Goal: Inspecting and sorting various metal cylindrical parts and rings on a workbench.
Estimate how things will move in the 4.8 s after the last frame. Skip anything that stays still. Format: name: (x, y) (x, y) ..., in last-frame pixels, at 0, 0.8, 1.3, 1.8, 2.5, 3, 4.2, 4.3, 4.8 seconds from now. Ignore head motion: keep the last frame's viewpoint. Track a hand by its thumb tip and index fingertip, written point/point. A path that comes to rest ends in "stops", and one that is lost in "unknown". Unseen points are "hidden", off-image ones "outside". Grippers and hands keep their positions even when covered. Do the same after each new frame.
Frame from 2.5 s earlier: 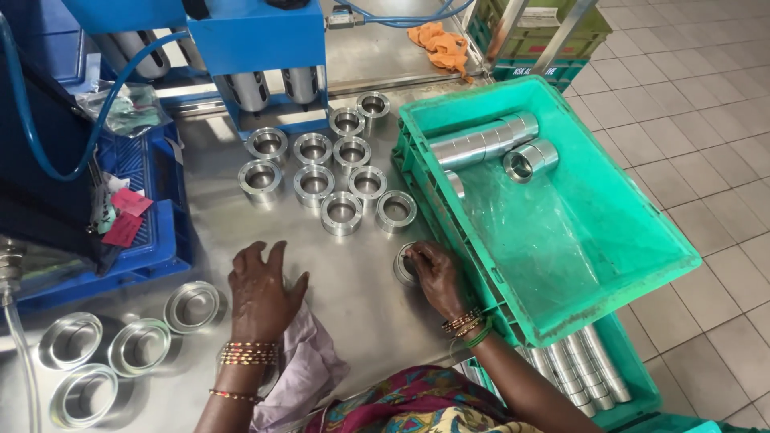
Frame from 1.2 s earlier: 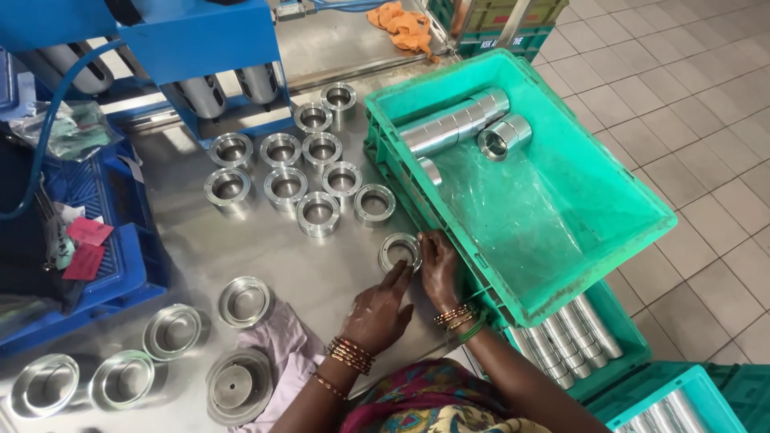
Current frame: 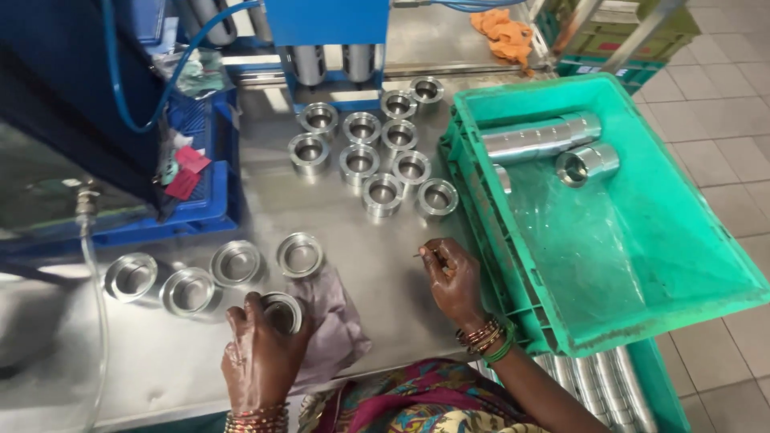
shiny steel ring: (280, 314) (280, 324) (259, 333) (173, 360) stops
shiny steel ring: (383, 194) (383, 194) (383, 194) (383, 194) (388, 195) (398, 263) (276, 339) (273, 340) (269, 332)
thin metal pin: (420, 254) hidden hidden hidden hidden hidden (389, 240) stops
left hand: (321, 314)/(262, 297) (301, 330)/(276, 292) (283, 330)/(244, 297) (209, 347)/(184, 326) (399, 222)/(395, 200) (408, 242)/(390, 246) (290, 370)/(288, 303) (293, 364)/(287, 303) (295, 344)/(273, 286)
right hand: (422, 250)/(425, 253) (377, 194)/(384, 198) (375, 185)/(380, 187) (378, 170)/(381, 171) (408, 187)/(412, 189) (437, 225)/(435, 229) (390, 232)/(392, 234) stops

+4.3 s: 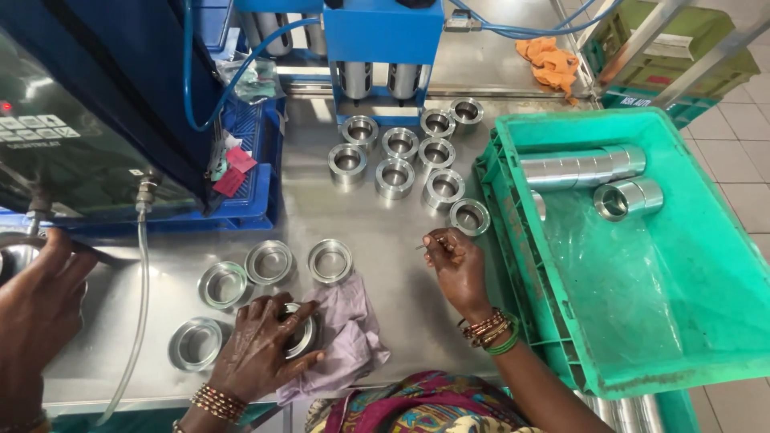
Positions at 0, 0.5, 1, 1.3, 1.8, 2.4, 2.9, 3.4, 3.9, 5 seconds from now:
shiny steel ring: (298, 331) (296, 322) (301, 319) (331, 247) (324, 209) (294, 228) (218, 254) (206, 252) stops
shiny steel ring: (395, 177) (395, 177) (395, 177) (395, 177) (395, 177) (395, 177) (395, 177) (402, 217) (410, 259) (405, 281)
shiny steel ring: (348, 162) (348, 162) (348, 162) (348, 162) (348, 162) (348, 162) (348, 162) (359, 165) (366, 239) (367, 257)
shiny steel ring: (360, 131) (360, 131) (360, 131) (360, 131) (360, 131) (360, 131) (360, 131) (370, 130) (379, 201) (384, 218)
shiny steel ring: (399, 143) (399, 143) (399, 143) (399, 143) (399, 143) (399, 143) (403, 144) (407, 146) (419, 210) (423, 234)
shiny steel ring: (330, 261) (330, 261) (330, 261) (330, 261) (330, 261) (309, 272) (234, 297) (226, 296) stops
shiny steel ring: (269, 263) (269, 263) (269, 263) (269, 263) (269, 263) (216, 279) (166, 294) stops
thin metal pin: (422, 247) (424, 245) (421, 240) (429, 235) (414, 219) hidden hidden hidden hidden hidden
left hand: (316, 357)/(317, 297) (320, 338)/(306, 279) (315, 340)/(307, 282) (349, 259)/(328, 216) (345, 219)/(329, 201) (301, 277)/(288, 241) (241, 283)/(231, 254) (389, 165)/(379, 143) (407, 250)/(390, 216) (332, 299)/(321, 280)
right hand: (425, 241)/(426, 242) (426, 240)/(427, 242) (425, 235)/(427, 238) (431, 231)/(432, 233) (416, 215)/(419, 217) (384, 177)/(390, 177) (377, 147)/(379, 143) (393, 161)/(392, 151) (407, 232)/(407, 227) (399, 261)/(403, 264)

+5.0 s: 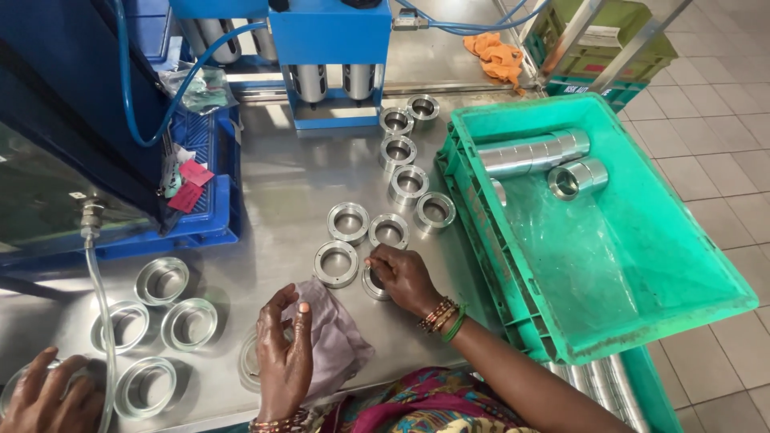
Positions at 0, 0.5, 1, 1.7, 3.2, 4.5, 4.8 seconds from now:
shiny steel ring: (377, 279) (387, 274) (387, 274) (389, 279) (276, 352) (210, 282) (199, 286)
thin metal pin: hidden (398, 278) (404, 258) hidden (349, 264) (336, 242) (345, 244)
left hand: (304, 307)/(292, 290) (309, 308)/(299, 294) (331, 299)/(327, 288) (406, 298)/(396, 288) (279, 389)/(283, 314) (239, 280)/(185, 260) (288, 275)/(264, 256)
right hand: (368, 261)/(373, 263) (392, 281)/(397, 283) (409, 255)/(411, 261) (415, 254)/(417, 260) (350, 266)/(352, 266) (337, 244)/(340, 243) (347, 246)/(352, 246)

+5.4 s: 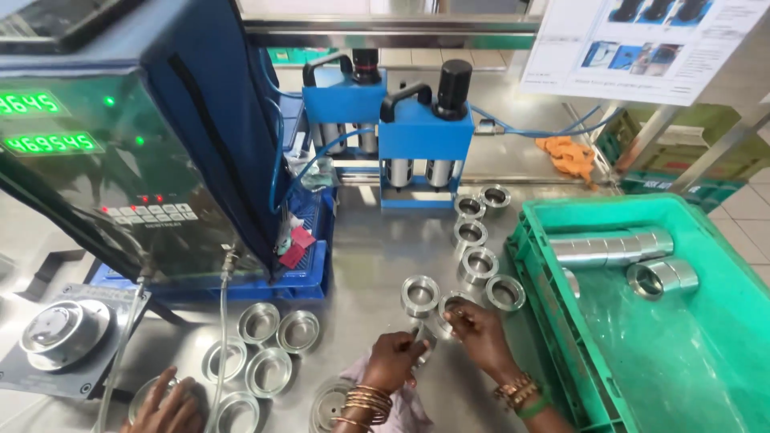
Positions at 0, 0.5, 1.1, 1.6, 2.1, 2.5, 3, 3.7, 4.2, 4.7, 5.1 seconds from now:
shiny steel ring: (415, 346) (423, 360) (329, 400) (331, 404) (336, 411) (359, 324) (335, 314) stops
thin metal pin: hidden hidden hidden hidden (431, 295) (424, 292) (411, 295) (417, 286) stops
left hand: (420, 341)/(417, 350) (444, 372)/(412, 341) (360, 404)/(313, 371) (351, 426)/(341, 366) outside/(339, 373) (376, 340)/(356, 301) (355, 319)/(330, 288) (355, 317)/(331, 287) stops
right hand: (446, 315)/(449, 321) (467, 325)/(469, 329) (443, 325)/(445, 326) (443, 316)/(446, 320) (431, 295)/(435, 298) (425, 293)/(431, 295) (413, 295)/(416, 294) (420, 290)/(423, 289) (415, 295)/(417, 294) (420, 294)/(430, 296) (418, 293)/(429, 295)

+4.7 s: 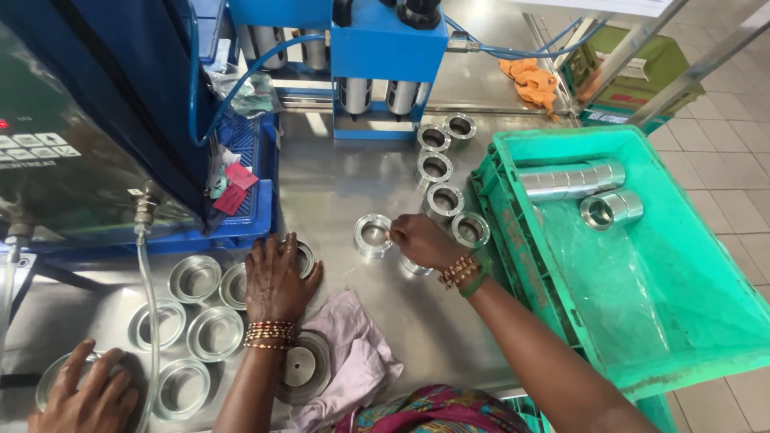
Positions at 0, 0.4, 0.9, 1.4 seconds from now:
thin metal pin: (387, 233) (386, 233) (384, 220) (372, 225)
left hand: (320, 264)/(290, 233) (325, 264)/(293, 230) (367, 262)/(338, 227) (386, 264)/(353, 227)
right hand: (390, 237)/(400, 238) (388, 237)/(400, 238) (386, 216)/(391, 217) (369, 223)/(374, 224)

